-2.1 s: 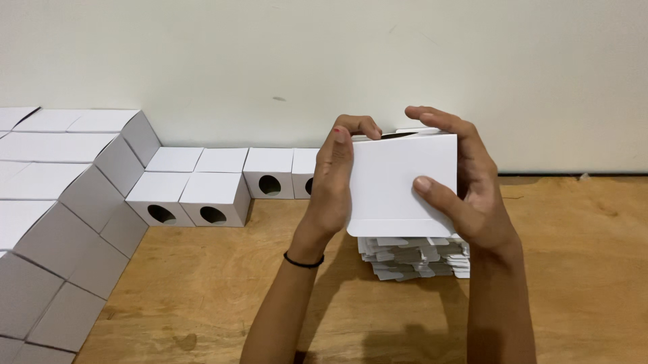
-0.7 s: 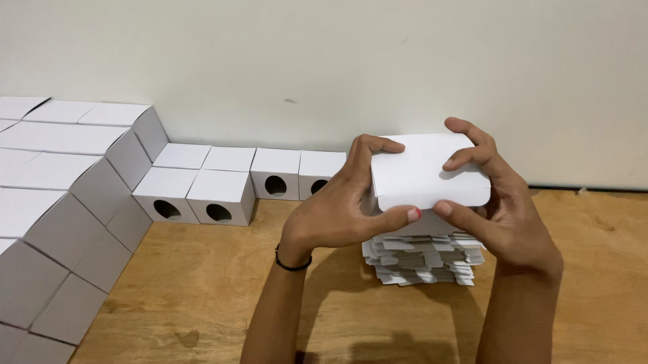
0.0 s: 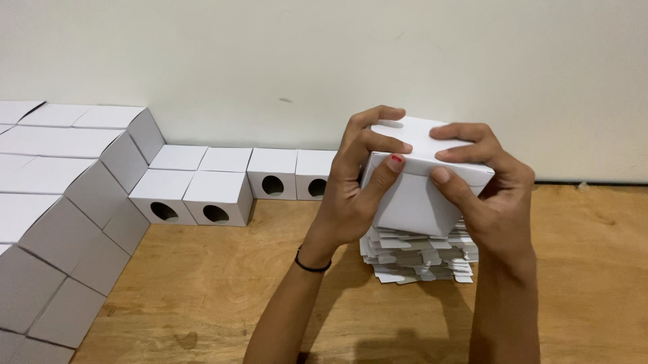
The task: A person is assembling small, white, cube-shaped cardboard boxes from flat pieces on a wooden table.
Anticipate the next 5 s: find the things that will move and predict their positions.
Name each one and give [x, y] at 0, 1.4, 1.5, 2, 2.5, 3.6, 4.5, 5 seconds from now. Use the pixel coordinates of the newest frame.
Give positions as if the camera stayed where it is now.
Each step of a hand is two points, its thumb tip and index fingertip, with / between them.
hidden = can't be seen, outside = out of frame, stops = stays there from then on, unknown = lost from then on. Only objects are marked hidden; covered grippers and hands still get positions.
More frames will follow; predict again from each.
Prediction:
white cardboard cube box with round window: [425, 176] [426, 187] [425, 188] [425, 190] [413, 185] [397, 165] [307, 208] [276, 201]
left hand: [400, 162]/[408, 159] [425, 205]/[406, 123] [421, 198]/[411, 133] [426, 218]/[418, 136] [418, 192]/[412, 150] [381, 175]/[370, 100] [306, 125]/[294, 106] [415, 212]/[412, 182]
right hand: [437, 176]/[442, 168] [462, 165]/[450, 156] [456, 172]/[444, 161] [466, 170]/[449, 161] [465, 189]/[429, 172] [457, 189]/[484, 135] [296, 222]/[316, 185] [299, 225]/[307, 195]

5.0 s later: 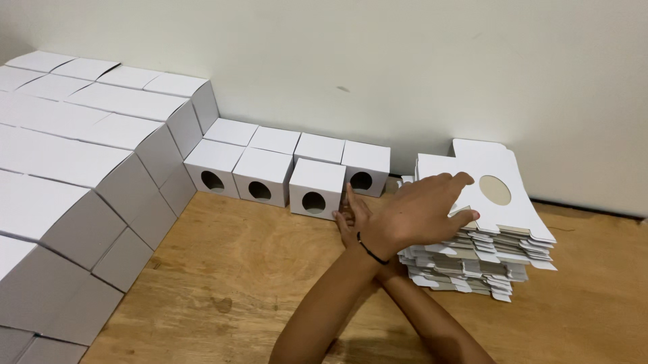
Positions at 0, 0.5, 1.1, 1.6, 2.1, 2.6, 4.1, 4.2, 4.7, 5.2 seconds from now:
white die-cut folding carton: [484, 188] [484, 188] [484, 188] [467, 183] [472, 183] [473, 180] [543, 173] [547, 192] [535, 168] [502, 155]
left hand: [471, 220]/[470, 190] [473, 221]/[473, 192] [458, 193]/[458, 164] [440, 201]/[423, 210] [434, 195]/[417, 183] [429, 189]/[425, 183] [486, 276]/[491, 120] [476, 265]/[478, 112] [453, 152]/[443, 181] [424, 125]/[396, 116]
right hand: [337, 215]/[350, 187] [334, 228]/[328, 214] [365, 217]/[362, 212] [470, 211]/[483, 188] [478, 204]/[495, 192] [476, 201]/[497, 191] [472, 267]/[505, 159] [487, 267]/[513, 168] [524, 170]/[564, 169] [592, 182]/[567, 149]

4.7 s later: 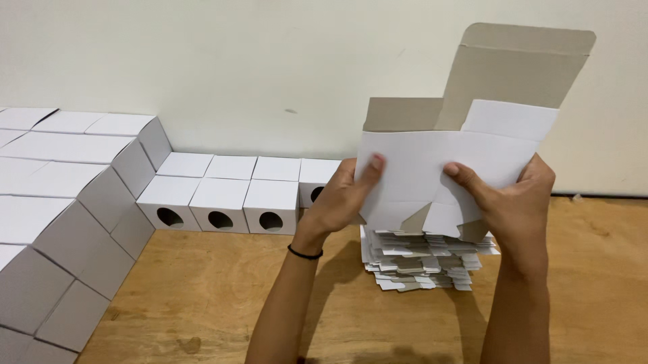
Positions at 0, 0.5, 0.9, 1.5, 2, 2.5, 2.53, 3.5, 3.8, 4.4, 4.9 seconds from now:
white die-cut folding carton: [451, 167] [425, 159] [405, 165] [408, 166] [439, 148] [456, 136] [452, 136] [430, 114] [424, 119] [412, 149] [424, 169]
left hand: [381, 161]/[379, 188] [354, 139]/[335, 132] [372, 148]/[343, 131] [373, 146]/[386, 165] [420, 208]/[399, 123] [418, 197]/[383, 129] [414, 192]/[376, 131] [384, 157]/[365, 136] [374, 155]/[352, 136] [386, 170]/[391, 165] [385, 173]/[401, 127]
right hand: [447, 169]/[479, 164] [498, 172]/[479, 146] [478, 196]/[443, 147] [432, 213]/[425, 168] [462, 150]/[485, 147] [465, 172]/[467, 171] [463, 175]/[463, 176] [454, 160]/[439, 189] [448, 167]/[435, 206] [431, 181]/[455, 120] [461, 175]/[454, 122]

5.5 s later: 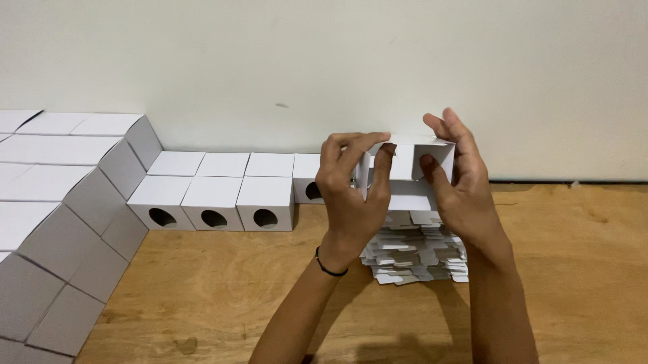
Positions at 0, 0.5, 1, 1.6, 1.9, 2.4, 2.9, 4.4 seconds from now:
white die-cut folding carton: [410, 170] [403, 159] [408, 159] [419, 153] [431, 151] [425, 152] [423, 147] [429, 154]
left hand: [389, 150]/[391, 143] [387, 152]/[389, 142] [381, 147]/[382, 139] [411, 164]/[376, 117] [414, 189]/[402, 128] [395, 156]/[373, 110] [394, 159]/[392, 118] [384, 153]/[378, 121]
right hand: [422, 169]/[446, 116] [434, 173]/[441, 117] [433, 166]/[447, 109] [448, 158]/[456, 126] [462, 153]/[467, 125] [458, 155]/[464, 127] [449, 162]/[442, 131] [437, 153]/[438, 148]

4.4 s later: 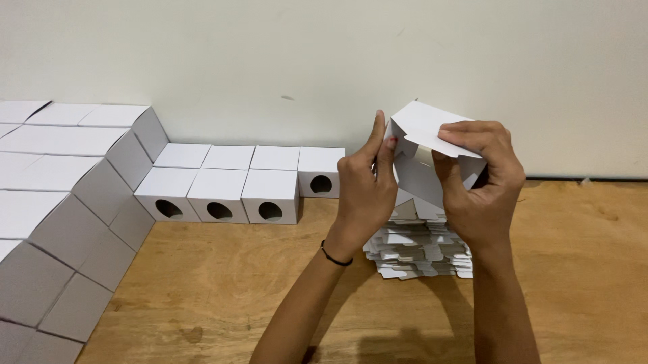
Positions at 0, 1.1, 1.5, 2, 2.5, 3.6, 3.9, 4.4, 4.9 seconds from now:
white die-cut folding carton: [433, 150] [443, 150] [430, 125] [417, 137] [406, 147] [401, 146] [400, 148] [404, 164] [402, 160]
left hand: [388, 148]/[382, 117] [397, 150]/[396, 133] [383, 142]/[384, 123] [394, 152]/[380, 112] [386, 147]/[375, 110] [381, 141]/[377, 116] [385, 142]/[377, 117] [399, 154]/[385, 121] [398, 164]/[384, 129]
right hand: [442, 149]/[443, 143] [475, 135]/[468, 134] [474, 130]/[471, 167] [451, 144]/[461, 134] [428, 153]/[441, 120] [417, 157]/[437, 143] [422, 164]/[446, 162] [423, 178]/[432, 176] [423, 173]/[431, 140]

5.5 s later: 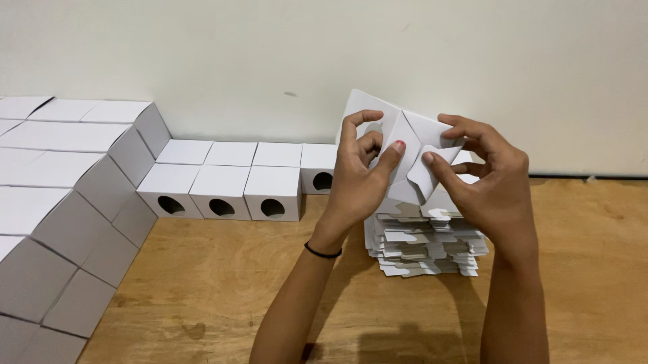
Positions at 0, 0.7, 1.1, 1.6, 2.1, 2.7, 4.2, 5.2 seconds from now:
white die-cut folding carton: [407, 152] [410, 154] [413, 155] [419, 149] [418, 150] [425, 150] [410, 143] [395, 134]
left hand: [400, 149]/[382, 124] [400, 146]/[388, 131] [406, 149]/[393, 132] [394, 142]/[380, 120] [407, 152]/[383, 129] [418, 167]/[405, 110] [418, 155]/[384, 117] [398, 148]/[369, 105]
right hand: [429, 161]/[444, 143] [426, 159]/[440, 154] [430, 165]/[437, 158] [442, 169]/[446, 111] [430, 158]/[463, 103] [454, 144]/[469, 96] [448, 154]/[462, 101] [426, 174]/[442, 114]

